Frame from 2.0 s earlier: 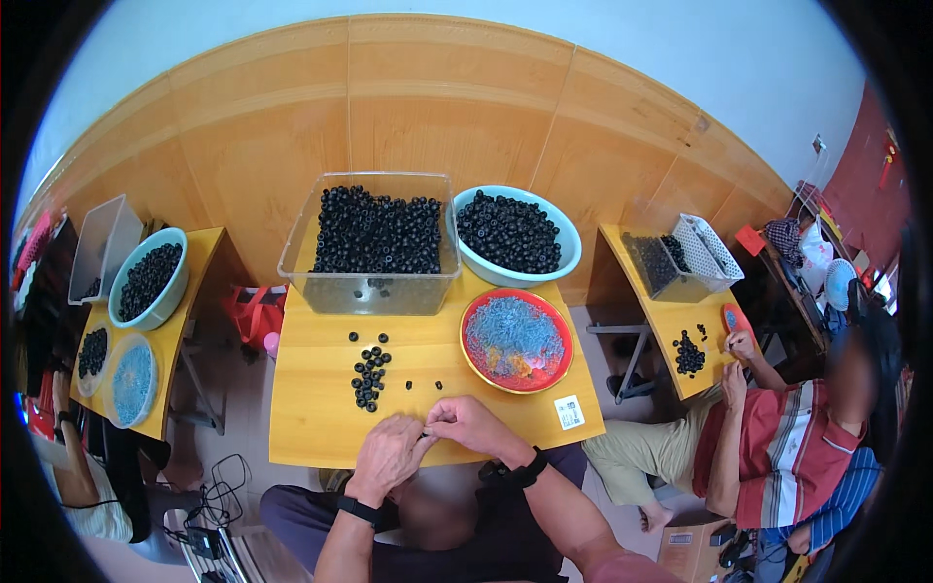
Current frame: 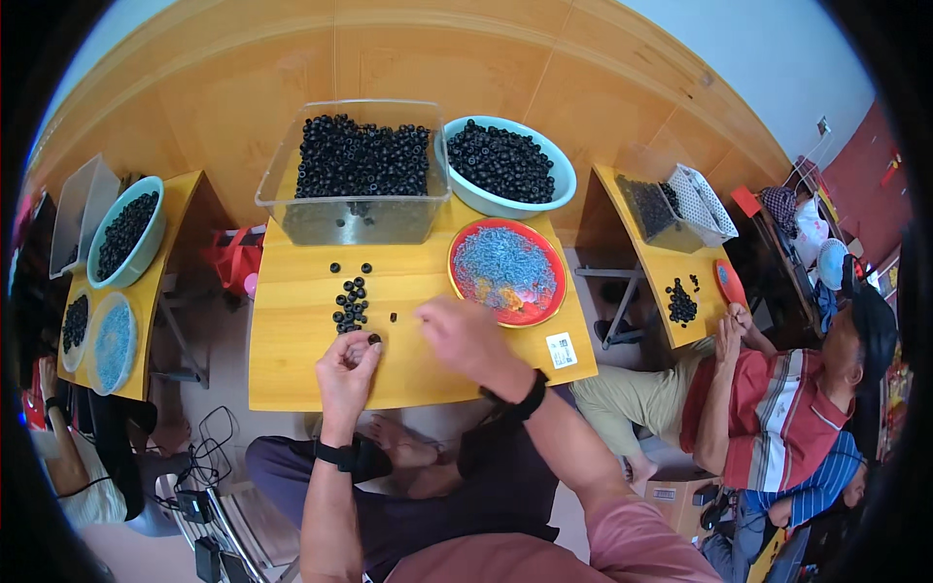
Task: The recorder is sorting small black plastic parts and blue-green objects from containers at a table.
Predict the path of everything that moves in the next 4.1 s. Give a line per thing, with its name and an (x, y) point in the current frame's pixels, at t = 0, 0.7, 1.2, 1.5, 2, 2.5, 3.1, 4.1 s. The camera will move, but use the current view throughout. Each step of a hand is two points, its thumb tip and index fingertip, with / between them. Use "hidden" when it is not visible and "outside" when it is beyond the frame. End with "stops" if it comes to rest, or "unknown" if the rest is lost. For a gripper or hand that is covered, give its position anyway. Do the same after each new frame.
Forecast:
small black plastic wheel: (375, 338) (382, 342) (386, 344) (394, 346) (400, 350) stops
small black plastic wheel: (426, 316) (426, 316) (426, 316) (426, 316) (426, 316) (426, 316) hidden (408, 346)
left hand: (375, 345)/(370, 336) (383, 347)/(377, 340) (389, 350)/(382, 341) (395, 353)/(389, 342) (401, 357)/(396, 345) stops
right hand: (427, 325)/(422, 313) (521, 298)/(519, 291) (431, 357)/(432, 351) (432, 360)/(433, 358) (420, 350)/(417, 343) (413, 350)/(412, 345) (438, 315)/(435, 311) (415, 348)/(415, 340)

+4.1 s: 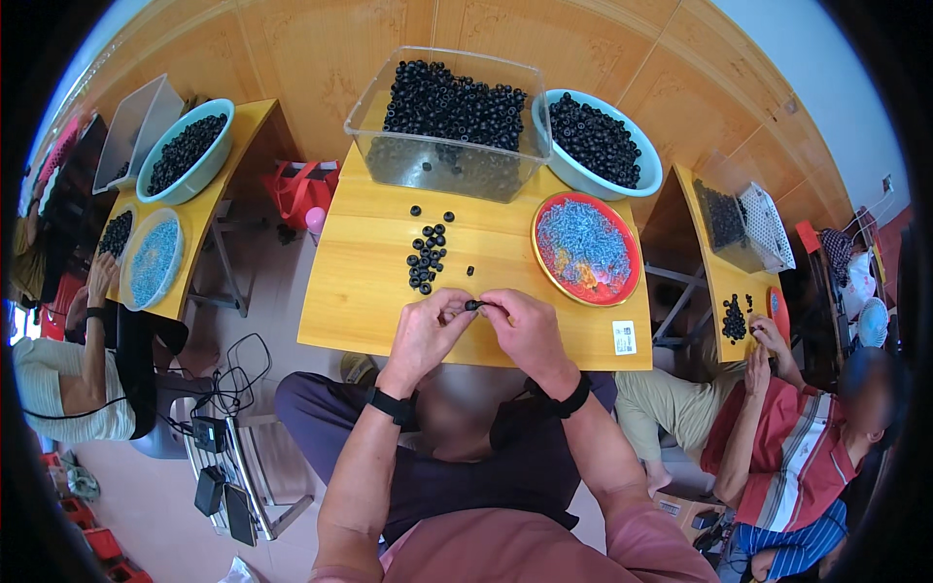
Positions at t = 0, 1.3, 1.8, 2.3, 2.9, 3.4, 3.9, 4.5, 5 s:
left hand: (472, 313)/(465, 299) (465, 306)/(459, 301) (465, 305)/(457, 299) (480, 323)/(466, 302) (484, 332)/(462, 320) (472, 310)/(463, 305) (458, 273)/(447, 275) (475, 291)/(458, 291) (477, 303)/(464, 293)
right hand: (485, 306)/(487, 298) (475, 308)/(466, 295) (475, 305)/(470, 297) (480, 304)/(482, 301) (469, 314)/(472, 316) (471, 302)/(473, 303) (473, 277)/(474, 282) (478, 275)/(481, 288) (469, 284)/(473, 291)

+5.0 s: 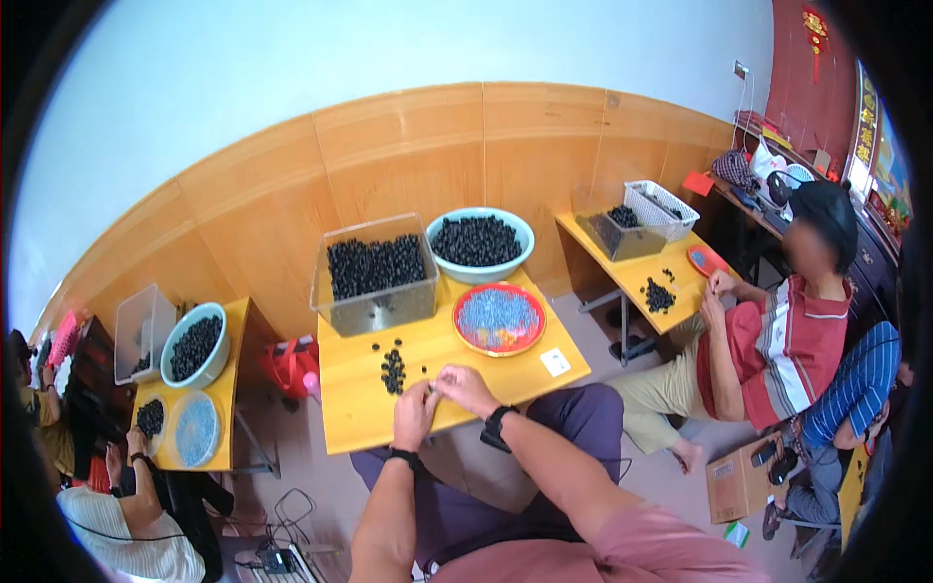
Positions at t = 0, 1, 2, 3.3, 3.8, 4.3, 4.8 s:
small black plastic wheel: (398, 343) (398, 343) (403, 349) (444, 401) (444, 401) (442, 401) (430, 396)
left hand: (440, 393)/(430, 390) (446, 404)/(436, 399) (443, 403)/(439, 404) (447, 411)/(443, 403) (447, 411)/(443, 403) (445, 410)/(441, 403) (433, 403)/(428, 399)
right hand: (431, 383)/(437, 387) (468, 392)/(465, 390) (410, 348)/(409, 349) (509, 352)/(507, 342) (510, 353)/(506, 350) (491, 364)/(488, 358) (445, 404)/(451, 398)

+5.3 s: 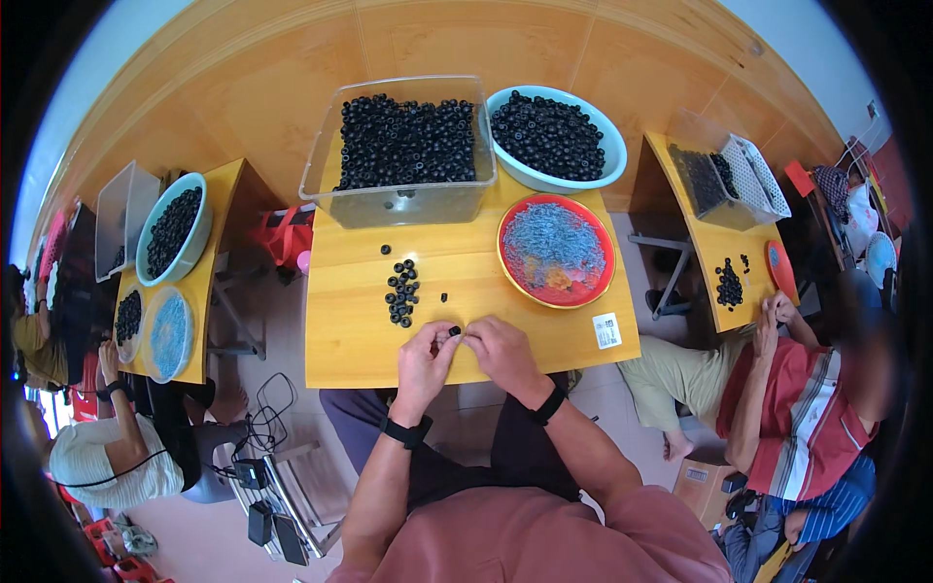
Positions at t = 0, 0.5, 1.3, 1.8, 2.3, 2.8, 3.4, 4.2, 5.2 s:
small black plastic wheel: (445, 297) (445, 297) (456, 309) (463, 316) (462, 326) hidden hidden hidden hidden
left hand: (457, 337)/(450, 327) (460, 341)/(459, 329) (457, 330)/(451, 321) (457, 331)/(451, 322) (459, 333)/(454, 321) (460, 335)/(455, 328) (456, 327)/(452, 327) (475, 347)/(464, 332) (474, 350)/(461, 341)
right hand: (468, 339)/(474, 332) (469, 335)/(473, 329) (453, 295)/(455, 291) (469, 320)/(469, 312) (469, 329)/(467, 323) (468, 324)/(466, 321) (460, 331)/(456, 324) (475, 342)/(474, 336) (471, 343)/(470, 339)

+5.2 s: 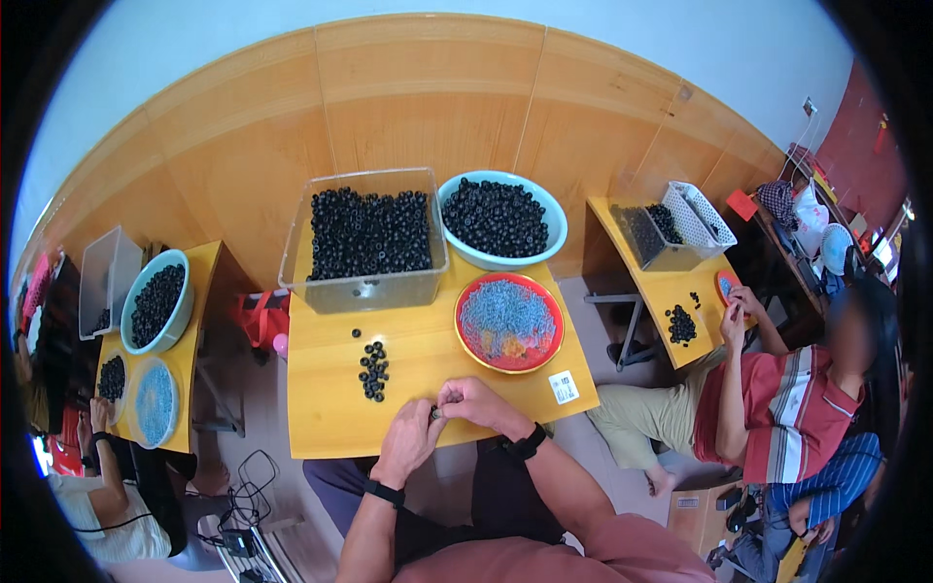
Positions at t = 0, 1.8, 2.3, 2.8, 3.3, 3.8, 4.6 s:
bunch of small black wheels: hidden (371, 352) (404, 377) stops
small black plastic wheel: hidden hidden hidden hidden (428, 377) (432, 397) (438, 410)
left hand: (444, 418)/(431, 411) (443, 408)/(434, 410) (433, 400)/(428, 385) (431, 403)/(428, 393) (431, 404)/(429, 393) (431, 407)/(427, 391) (438, 417)/(434, 408)
right hand: (441, 412)/(439, 409) (382, 341)/(363, 338) (431, 375)/(411, 366) (437, 371)/(423, 364) (436, 380)/(431, 372) (438, 401)/(432, 389) (535, 342)/(534, 342)

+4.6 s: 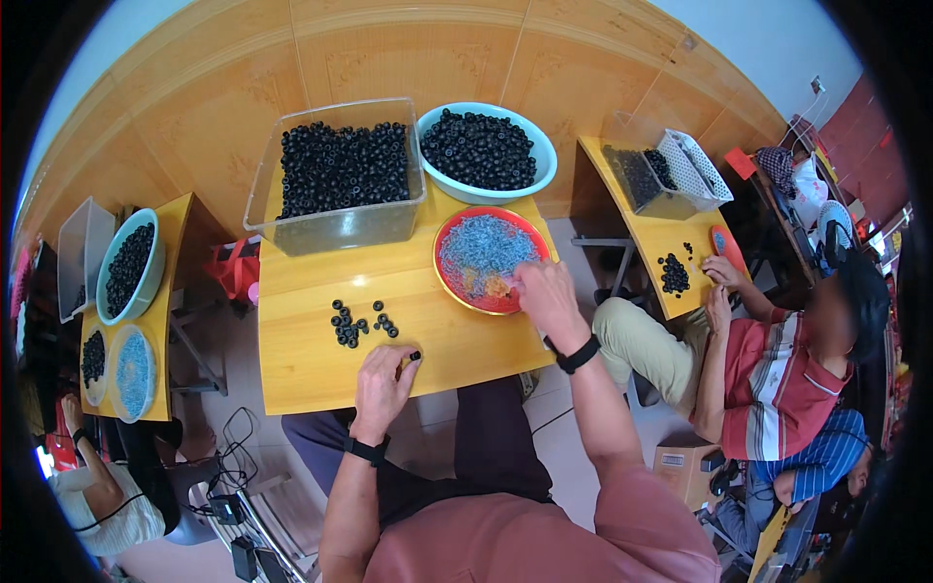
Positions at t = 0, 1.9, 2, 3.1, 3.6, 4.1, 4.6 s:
right hand: (519, 283)/(519, 283) (506, 280)/(504, 278) (508, 280)/(505, 277) (423, 348)/(429, 343) (419, 352)/(420, 345) (414, 332)/(416, 324) (393, 318)/(391, 311)

